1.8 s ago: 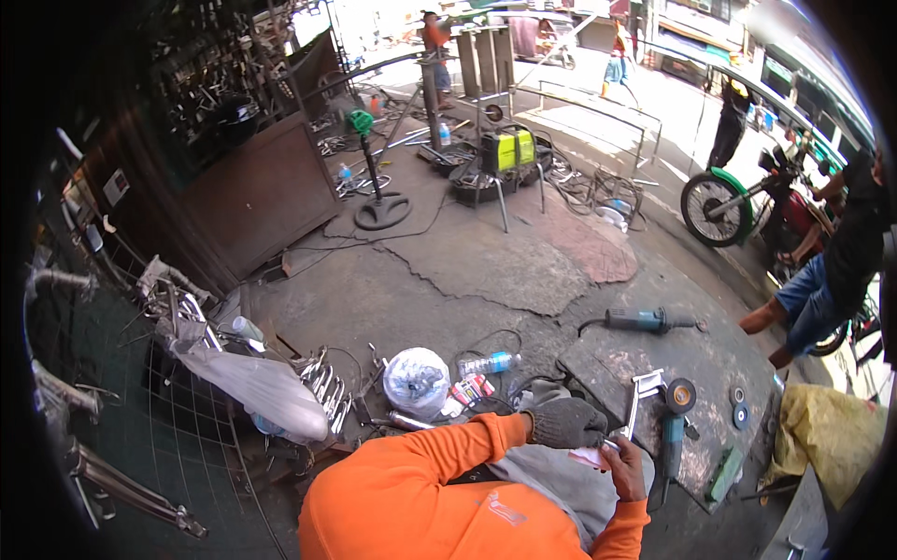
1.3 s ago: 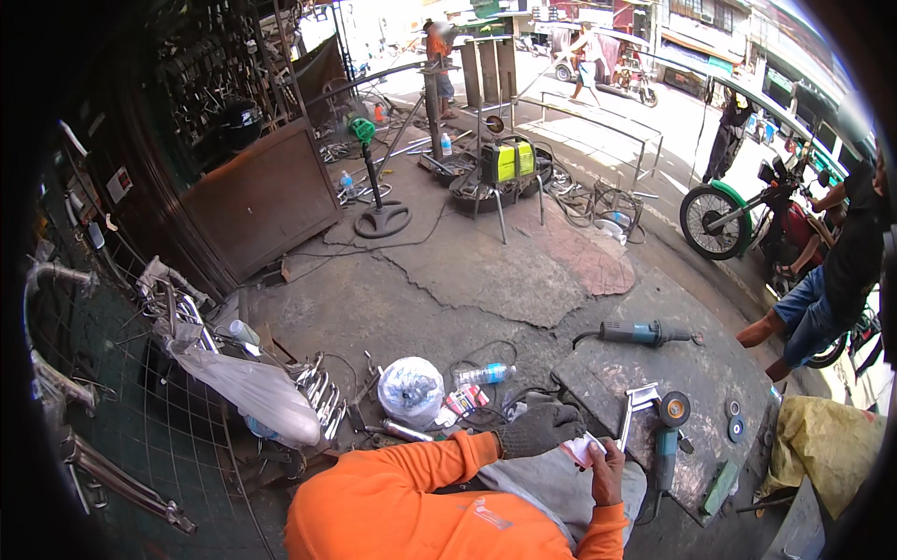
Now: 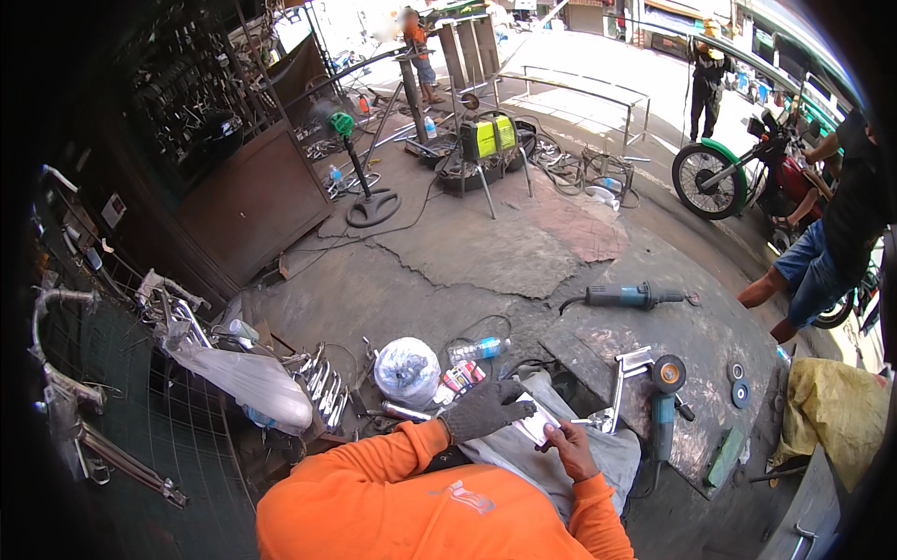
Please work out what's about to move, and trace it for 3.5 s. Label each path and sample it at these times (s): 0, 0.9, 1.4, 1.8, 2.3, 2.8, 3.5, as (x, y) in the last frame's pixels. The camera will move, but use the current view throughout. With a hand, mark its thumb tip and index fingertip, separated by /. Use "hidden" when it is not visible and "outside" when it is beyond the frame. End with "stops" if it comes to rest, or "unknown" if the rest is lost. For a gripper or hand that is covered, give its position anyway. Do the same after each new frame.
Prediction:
small white and pink packet: (535, 421) (536, 427) (387, 364) (332, 412) (305, 405) stops
left hand: (528, 407)/(521, 405) (526, 419)/(521, 417) (389, 369)/(391, 367) (347, 423)/(335, 418) (309, 402)/(312, 398) (323, 399)/(320, 401) (318, 393)/(311, 394)
right hand: (546, 425)/(538, 435) (556, 433)/(553, 442) (588, 439)/(585, 446) (627, 455)/(615, 460) stops

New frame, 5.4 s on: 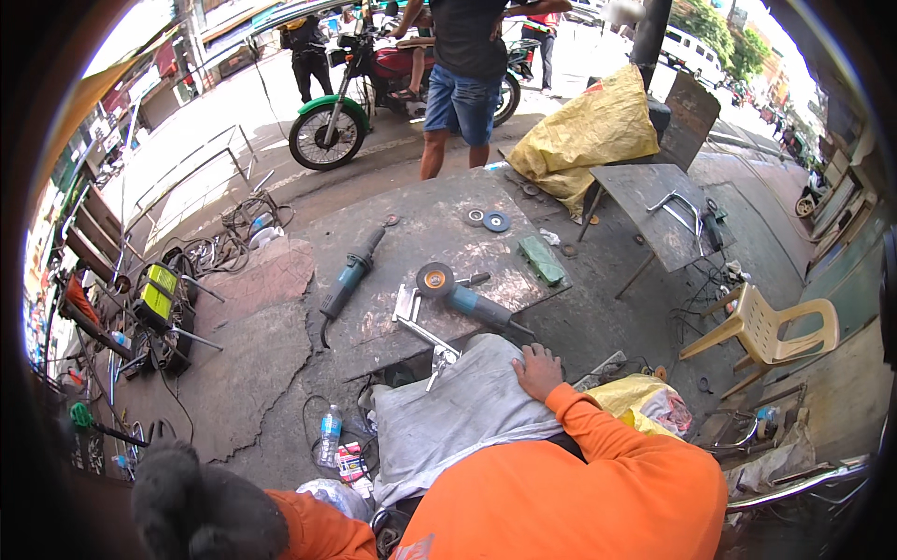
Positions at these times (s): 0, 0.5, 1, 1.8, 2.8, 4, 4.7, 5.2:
right hand: (510, 364)/(523, 352) (499, 373)/(511, 350) (505, 368)/(516, 346) (520, 333)/(522, 330) (477, 343)/(484, 332) (475, 349)/(481, 339) (477, 340)/(482, 329) (481, 336)/(492, 330)

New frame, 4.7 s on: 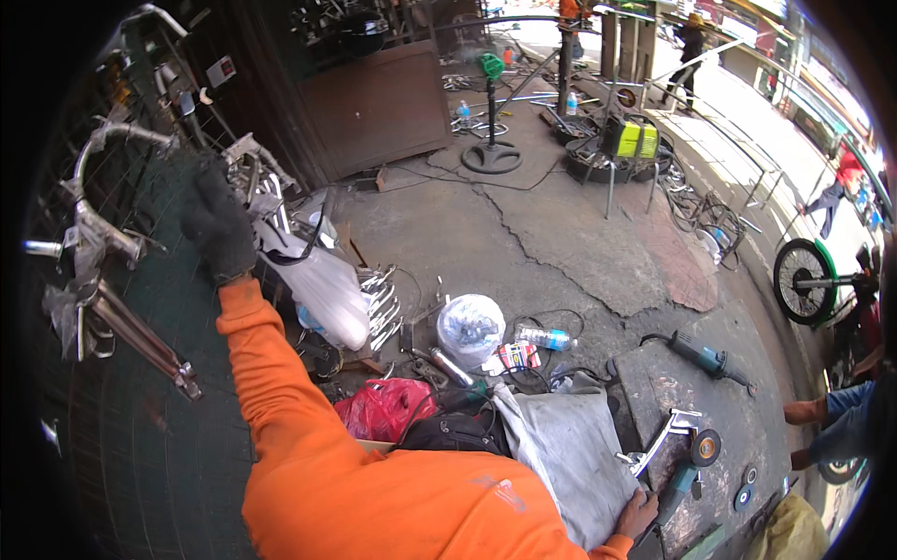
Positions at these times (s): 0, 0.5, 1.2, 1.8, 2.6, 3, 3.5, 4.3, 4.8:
left hand: (215, 170)/(215, 166) (582, 389)/(595, 357) (584, 439)/(598, 413) (586, 436)/(599, 411) (599, 444)/(611, 417) (598, 440)/(609, 415) (598, 439)/(608, 415) stops

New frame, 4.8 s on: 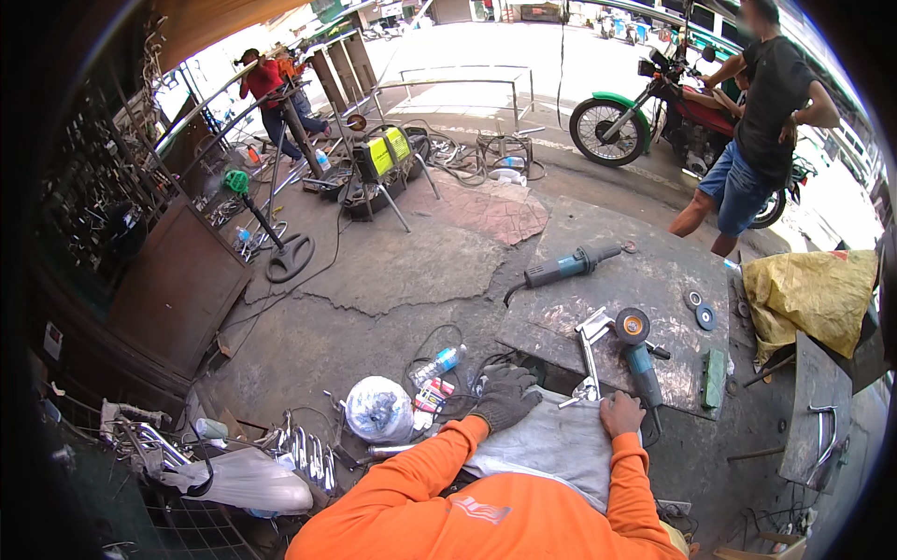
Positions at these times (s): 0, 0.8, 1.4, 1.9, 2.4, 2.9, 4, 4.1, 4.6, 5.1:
left hand: (538, 397)/(532, 380) (535, 398)/(530, 379) (536, 399)/(535, 385) (536, 399)/(533, 386) (531, 398)/(531, 386) (531, 397)/(529, 386) outside outside outside (536, 420)/(537, 389)

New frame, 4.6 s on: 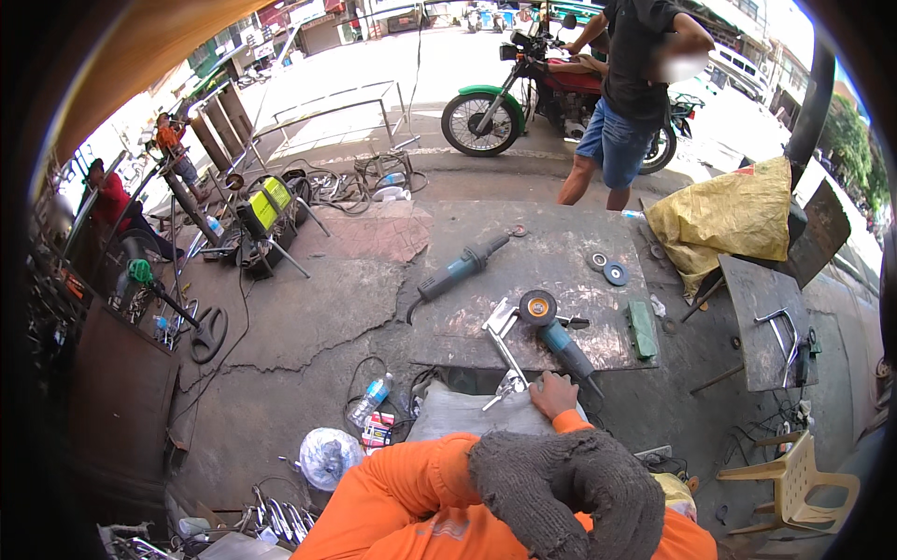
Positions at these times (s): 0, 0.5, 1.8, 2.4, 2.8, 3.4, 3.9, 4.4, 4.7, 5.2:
left hand: outside (473, 426)/(464, 396) (472, 415)/(465, 397) (475, 413)/(468, 397) (476, 413)/(468, 397) (476, 413)/(469, 397) (474, 413)/(465, 397) (472, 414)/(465, 396) stops

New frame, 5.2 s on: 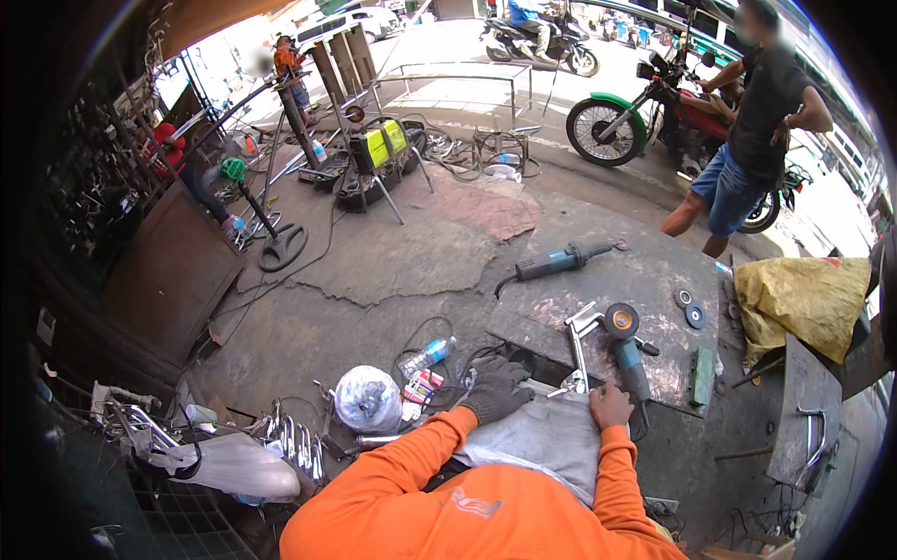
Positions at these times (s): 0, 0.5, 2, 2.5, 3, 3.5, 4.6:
left hand: (530, 394)/(525, 374) (531, 394)/(526, 377) (523, 384)/(518, 373) (518, 384)/(514, 373) (511, 380)/(507, 371) stops

